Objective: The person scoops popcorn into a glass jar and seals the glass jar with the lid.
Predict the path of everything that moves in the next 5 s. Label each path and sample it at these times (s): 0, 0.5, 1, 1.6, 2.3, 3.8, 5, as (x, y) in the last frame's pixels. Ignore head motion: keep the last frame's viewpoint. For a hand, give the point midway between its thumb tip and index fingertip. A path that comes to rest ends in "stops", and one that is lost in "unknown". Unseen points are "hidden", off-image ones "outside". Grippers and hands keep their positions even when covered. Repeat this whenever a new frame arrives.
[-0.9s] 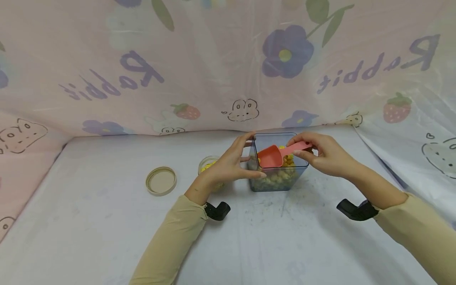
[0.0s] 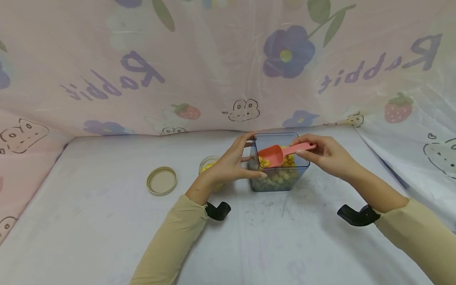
pink plastic scoop: (280, 154) (284, 151) (285, 149) (286, 148) (283, 144) (253, 140) (241, 149)
left hand: (263, 153) (263, 153) (263, 153) (263, 153) (250, 151) (216, 169) (213, 170)
right hand: (296, 151) (304, 149) (307, 149) (309, 148) (308, 144) (277, 136) (259, 142)

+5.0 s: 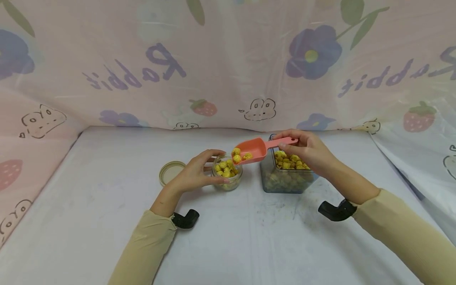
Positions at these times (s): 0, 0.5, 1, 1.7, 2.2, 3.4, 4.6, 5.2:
pink plastic scoop: (259, 149) (258, 152) (257, 153) (267, 148) (278, 140) (305, 141) (315, 148) (313, 151)
left hand: (227, 168) (228, 168) (227, 168) (228, 168) (232, 164) (261, 159) (279, 155) (282, 153)
right hand: (277, 143) (277, 146) (277, 147) (290, 142) (304, 138) (333, 140) (340, 147) (336, 148)

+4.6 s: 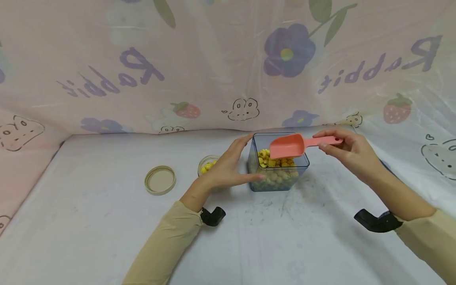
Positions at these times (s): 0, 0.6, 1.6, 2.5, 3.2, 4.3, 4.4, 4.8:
pink plastic scoop: (296, 145) (295, 148) (281, 154) (281, 151) (284, 150) (287, 144) (286, 143) (283, 140)
right hand: (320, 143) (317, 143) (296, 150) (299, 147) (306, 148) (311, 145) (311, 144) (308, 140)

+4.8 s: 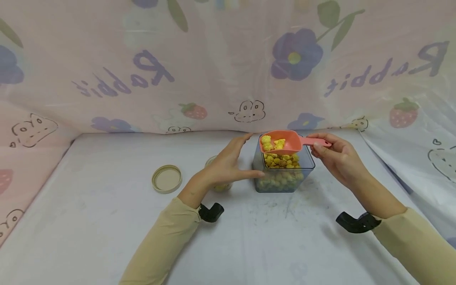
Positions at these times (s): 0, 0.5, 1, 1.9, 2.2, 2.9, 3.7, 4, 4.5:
pink plastic scoop: (289, 142) (279, 138) (266, 138) (251, 145) (247, 147) (244, 151) (243, 152) (249, 149) (256, 145)
left hand: (260, 153) (243, 153) (231, 158) (219, 170) stops
right hand: (314, 142) (304, 138) (291, 136) (272, 141) (268, 142) (263, 145) (261, 146) (267, 143) (279, 141)

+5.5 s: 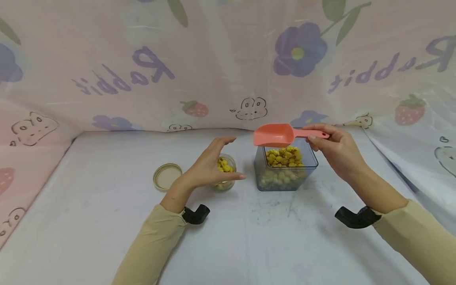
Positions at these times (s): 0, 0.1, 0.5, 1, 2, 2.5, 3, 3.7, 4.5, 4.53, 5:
pink plastic scoop: (283, 135) (285, 136) (293, 140) (300, 143) (299, 150) (287, 153) (285, 153) (289, 154) (294, 154) (294, 154) (296, 150)
left hand: (242, 157) (244, 156) (254, 153) (264, 151) (274, 152) stops
right hand: (309, 134) (312, 134) (321, 138) (324, 140) (318, 145) (305, 148) (301, 149) (309, 150) (319, 153) (319, 153) (322, 150)

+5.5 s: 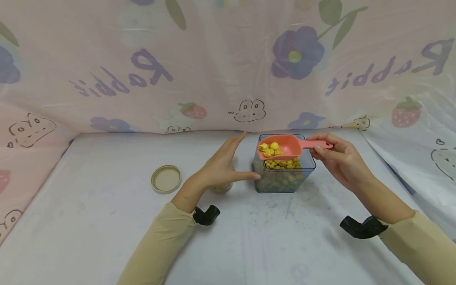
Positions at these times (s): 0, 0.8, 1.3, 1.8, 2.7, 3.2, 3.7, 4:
pink plastic scoop: (288, 146) (266, 143) (253, 145) (247, 148) (242, 154) (244, 154) (253, 149) (255, 147)
left hand: (254, 153) (231, 161) (222, 168) unknown
right hand: (316, 145) (291, 140) (277, 141) (268, 144) (261, 149) (261, 147) (274, 143) (277, 142)

